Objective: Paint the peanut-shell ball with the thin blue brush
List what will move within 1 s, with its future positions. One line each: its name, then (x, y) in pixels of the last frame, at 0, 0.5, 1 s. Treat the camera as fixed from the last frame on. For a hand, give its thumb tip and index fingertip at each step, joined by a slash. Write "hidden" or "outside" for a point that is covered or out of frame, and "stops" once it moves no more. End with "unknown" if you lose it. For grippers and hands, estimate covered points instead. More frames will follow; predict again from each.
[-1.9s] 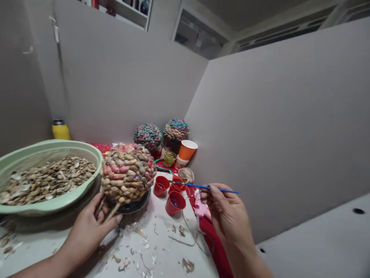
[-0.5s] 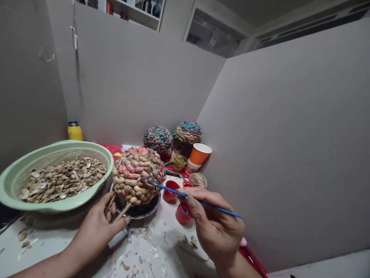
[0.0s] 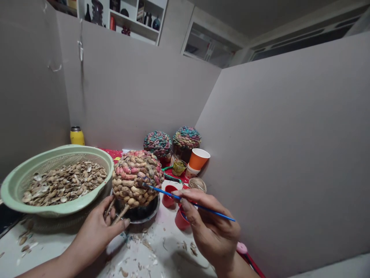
left hand: (131, 216)/(121, 195) (132, 218)/(124, 197) (135, 221)/(128, 200)
right hand: (182, 202)/(182, 196) (185, 206)/(184, 204) (183, 202)/(180, 205)

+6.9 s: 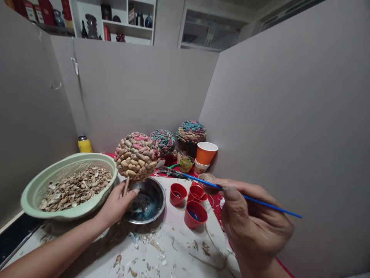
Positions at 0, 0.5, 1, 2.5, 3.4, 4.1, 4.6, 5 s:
pink-painted peanut-shell ball with two sticks: (137, 157) (149, 159) (150, 163) (152, 169) (144, 175) (145, 186) stops
thin blue paintbrush: (231, 192) (222, 190) (201, 197) (218, 200) (245, 199) (212, 218) (202, 209) (223, 210)
left hand: (141, 189)/(138, 188) (144, 191)/(136, 178) (140, 196)/(134, 180) (139, 198)/(132, 181) (135, 211)/(127, 193) (130, 221)/(124, 197) stops
right hand: (220, 187)/(217, 187) (211, 187)/(209, 181) (192, 195)/(190, 190) (208, 197)/(206, 192) (226, 192)/(230, 193) (202, 214)/(200, 213) (198, 207)/(195, 206) (212, 205)/(213, 204)

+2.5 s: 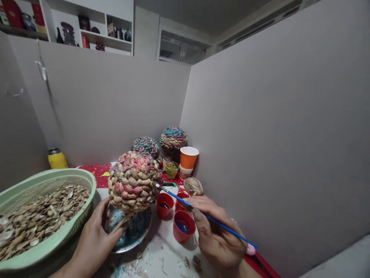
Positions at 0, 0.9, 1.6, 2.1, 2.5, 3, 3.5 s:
pink-painted peanut-shell ball with two sticks: (134, 182) (124, 191) (127, 204) (127, 205) (127, 205) (128, 204) (123, 212)
thin blue paintbrush: (202, 213) (227, 208) (198, 236) (188, 226) (208, 224) (213, 209) (216, 213)
left hand: (120, 219)/(113, 199) (115, 239)/(106, 215) (110, 252)/(104, 221) (108, 252)/(103, 223) (109, 254)/(104, 221) (109, 256)/(102, 222) outside/(74, 239)
right hand: (192, 209)/(189, 206) (209, 201)/(213, 203) (188, 231)/(185, 233) (183, 223)/(180, 224) (197, 219)/(198, 219) (197, 205)/(199, 203) (197, 207)/(200, 205)

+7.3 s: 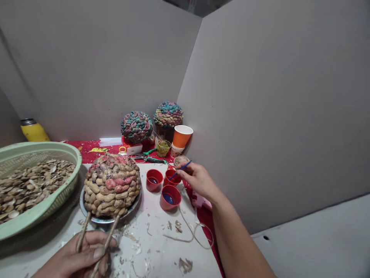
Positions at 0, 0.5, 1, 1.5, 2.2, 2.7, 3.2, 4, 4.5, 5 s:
thin blue paintbrush: (181, 169) (194, 163) (170, 171) (146, 184) (152, 191) (145, 210) (123, 220) (130, 246) (118, 232) (128, 207)
right hand: (176, 170)/(175, 171) (191, 158)/(193, 160) (173, 166)/(173, 167) (138, 183)/(136, 183) (145, 190)/(139, 190) (146, 208)/(127, 211) (131, 216)/(102, 223) (137, 236)/(107, 246) (121, 224)/(94, 230) (124, 202)/(115, 199)

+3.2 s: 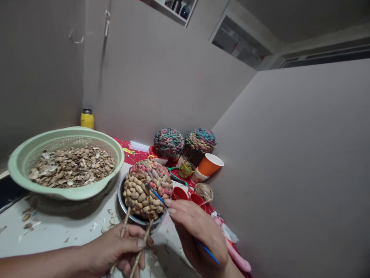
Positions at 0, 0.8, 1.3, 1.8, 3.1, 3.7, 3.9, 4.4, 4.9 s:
pink-painted peanut-shell ball with two sticks: (147, 190) (146, 189) (146, 188) (146, 186) (148, 184) (148, 186) (148, 187) (147, 186) (147, 180)
thin blue paintbrush: (179, 221) (186, 247) (180, 231) (193, 211) (178, 213) (185, 220) (193, 222) (226, 233) (240, 209)
left hand: (151, 241)/(150, 247) (148, 244)/(148, 247) (148, 244)/(149, 245) (144, 240)/(148, 238) (137, 222)/(153, 237) (136, 223)/(151, 240) (134, 224)/(149, 242) (134, 219)/(146, 233) (143, 214)/(155, 230)
right hand: (180, 221)/(168, 216) (187, 242)/(169, 239) (175, 225)/(162, 220) (182, 205)/(184, 200) (175, 212)/(176, 208) (179, 215)/(179, 214) (184, 215)/(183, 211) (210, 221)/(214, 219) (221, 202)/(229, 202)

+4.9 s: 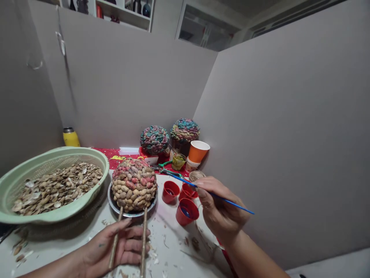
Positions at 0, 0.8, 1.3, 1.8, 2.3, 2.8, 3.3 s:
thin blue paintbrush: (208, 192) (207, 186) (201, 189) (212, 185) (211, 179) (170, 183) (174, 187)
left hand: (134, 219)/(148, 231) (145, 224)/(154, 227) (146, 225)/(156, 227) (145, 225)/(155, 226) (147, 226)/(154, 228) (146, 231)/(154, 230) (146, 231)/(154, 230)
right hand: (195, 189)/(196, 188) (205, 185)/(200, 191) (197, 187)/(194, 193) (211, 181)/(211, 185) (213, 176)/(213, 178) (168, 181)/(168, 185) (172, 186)/(171, 188)

